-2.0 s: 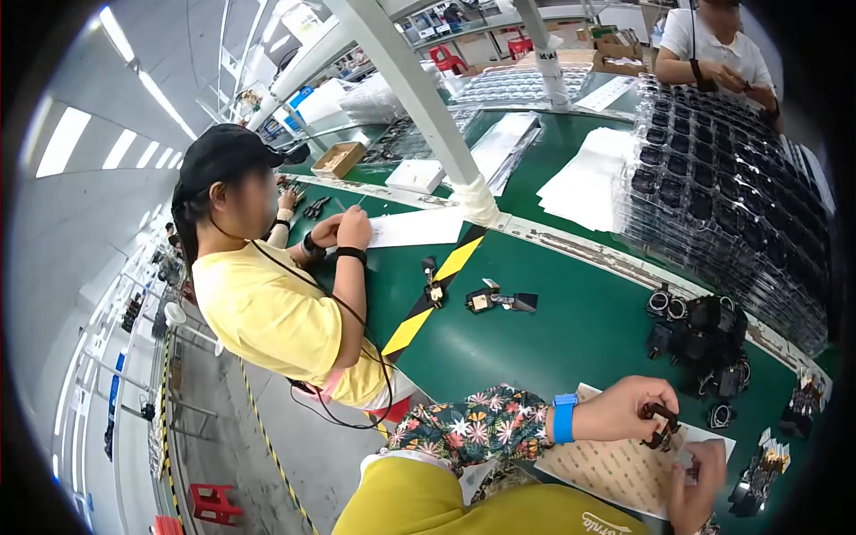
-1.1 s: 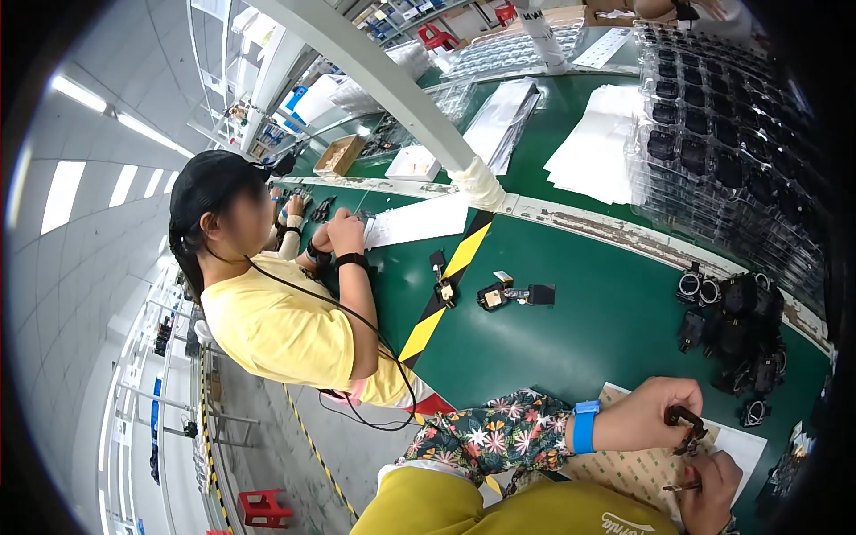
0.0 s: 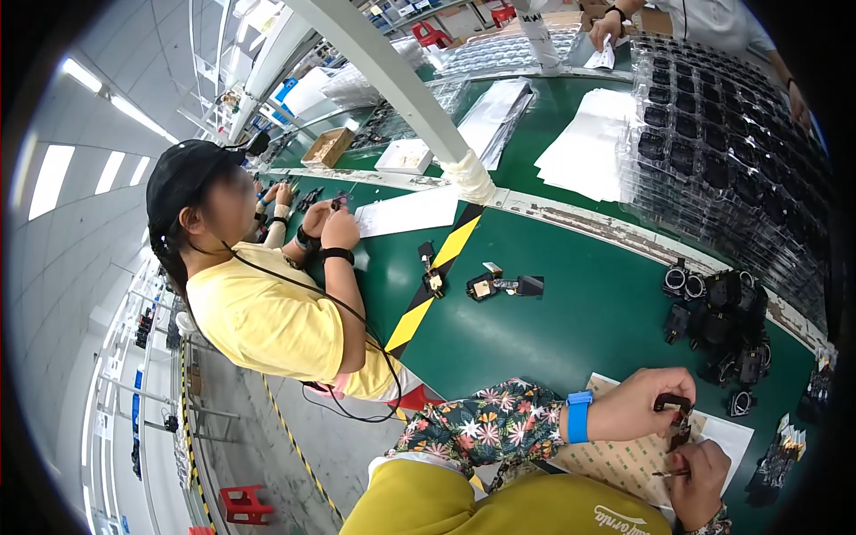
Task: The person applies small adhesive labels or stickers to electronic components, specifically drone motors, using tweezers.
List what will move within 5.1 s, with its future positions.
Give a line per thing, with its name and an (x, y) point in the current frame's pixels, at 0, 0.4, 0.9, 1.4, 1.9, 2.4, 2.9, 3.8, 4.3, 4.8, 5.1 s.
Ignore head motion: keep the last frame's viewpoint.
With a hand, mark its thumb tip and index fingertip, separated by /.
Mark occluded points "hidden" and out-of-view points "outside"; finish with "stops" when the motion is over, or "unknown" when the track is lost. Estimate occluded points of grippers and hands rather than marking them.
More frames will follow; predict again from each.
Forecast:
metal tweezers: (673, 472) (670, 472) (673, 479) (664, 476) hidden hidden hidden (759, 448) (759, 436) (775, 433) (686, 477)
black housing with flex cable: (675, 413) (674, 413) (674, 407) (613, 315) (530, 286) (491, 256) stops
black plastic housing: (677, 322) (677, 322) (677, 322) (677, 322) (677, 322) (677, 322) hidden hidden (648, 301) (682, 387) (690, 382)
flex cable circuit module: hidden hidden hidden hidden hidden hidden hidden hidden hidden (765, 409) (696, 421)
left hand: (670, 416)/(688, 399) (668, 417)/(688, 398) (670, 405)/(690, 388) (602, 310)/(612, 292) (509, 295)/(510, 278) (483, 256)/(475, 239) (667, 372)/(688, 361) (669, 313)/(683, 297) (644, 303)/(658, 281) (681, 380)/(702, 362) (684, 378)/(706, 352)
right hand: (681, 461)/(685, 452) (681, 459)/(685, 451) (682, 461)/(686, 457) (672, 463)/(677, 457) (653, 455)/(665, 451) (648, 452)/(656, 448) (657, 460)/(671, 453) (766, 460)/(775, 453) (768, 451)/(772, 447) (758, 434)/(767, 423) (701, 449)/(707, 430)

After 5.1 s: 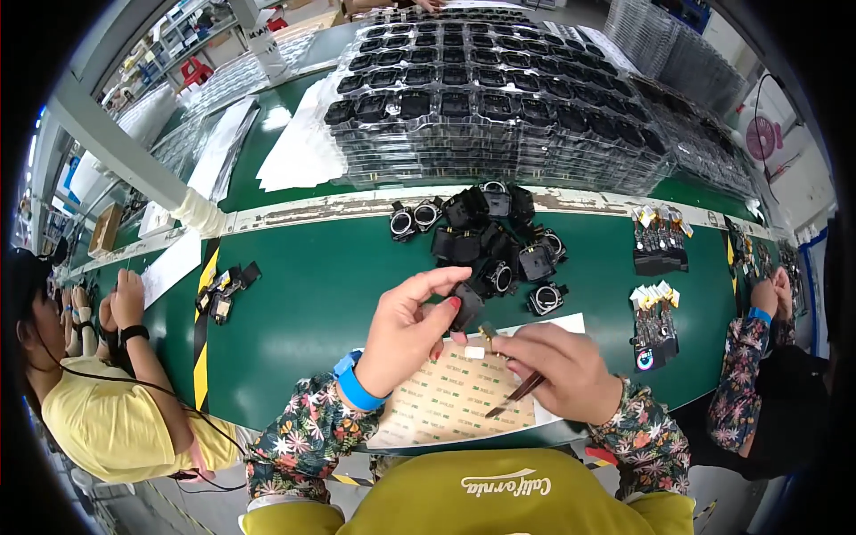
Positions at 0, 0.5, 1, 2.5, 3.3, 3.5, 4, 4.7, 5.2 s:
metal tweezers: (516, 393) (504, 393) (522, 384) (531, 396) (501, 405) (500, 405) (493, 403) (616, 340) (582, 367)
black plastic housing: (464, 308) (479, 335) (465, 319) (468, 325) (482, 342) (480, 342) (482, 346) (479, 387) (500, 417)
flex cable circuit module: (487, 340) (488, 350) (499, 351) (496, 342) (478, 357) (477, 356) (479, 361) (510, 409) (517, 438)
left hand: (451, 307)/(464, 273) (478, 342)/(495, 322) (464, 317)/(473, 312) (462, 337)/(477, 321) (468, 358)/(486, 342) (467, 358)/(485, 339) (470, 360)/(483, 348) (467, 388)/(484, 382) (489, 417)/(509, 408)
right hand: (519, 360)/(502, 343) (523, 365)/(497, 347) (511, 367)/(497, 342) (525, 364)/(509, 343) (523, 379)/(491, 351) (521, 383)/(490, 353) (522, 378)/(490, 352) (597, 348)/(577, 336) (567, 372)/(561, 369)

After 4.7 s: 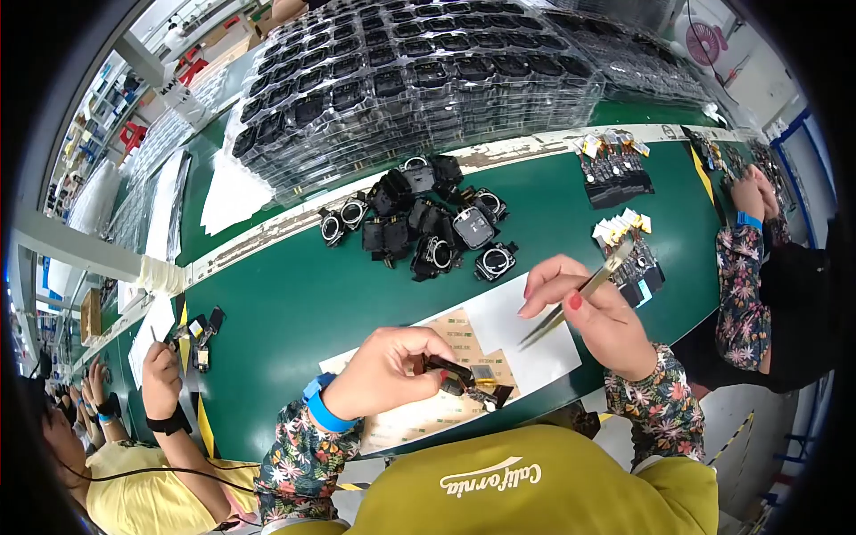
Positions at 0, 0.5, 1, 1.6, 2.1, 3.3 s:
metal tweezers: (578, 293) (557, 325) (550, 320) (539, 300) (541, 314) (535, 377)
black plastic housing: (448, 373) (480, 398) (502, 408) (458, 337) (455, 330) (455, 329)
flex cable circuit module: (487, 388) (504, 416) (508, 424) (495, 352) (499, 343) (479, 342)
left hand: (436, 377)/(451, 366) (470, 400)/(488, 387) (479, 405)/(494, 394) (449, 346)/(458, 336) (447, 342)/(458, 331) (448, 342)/(457, 325)
right hand: (558, 307)/(532, 298) (542, 335)/(536, 333) (537, 325)/(521, 316) (527, 302)/(514, 295) (516, 320)/(505, 308) (503, 359)/(484, 352)

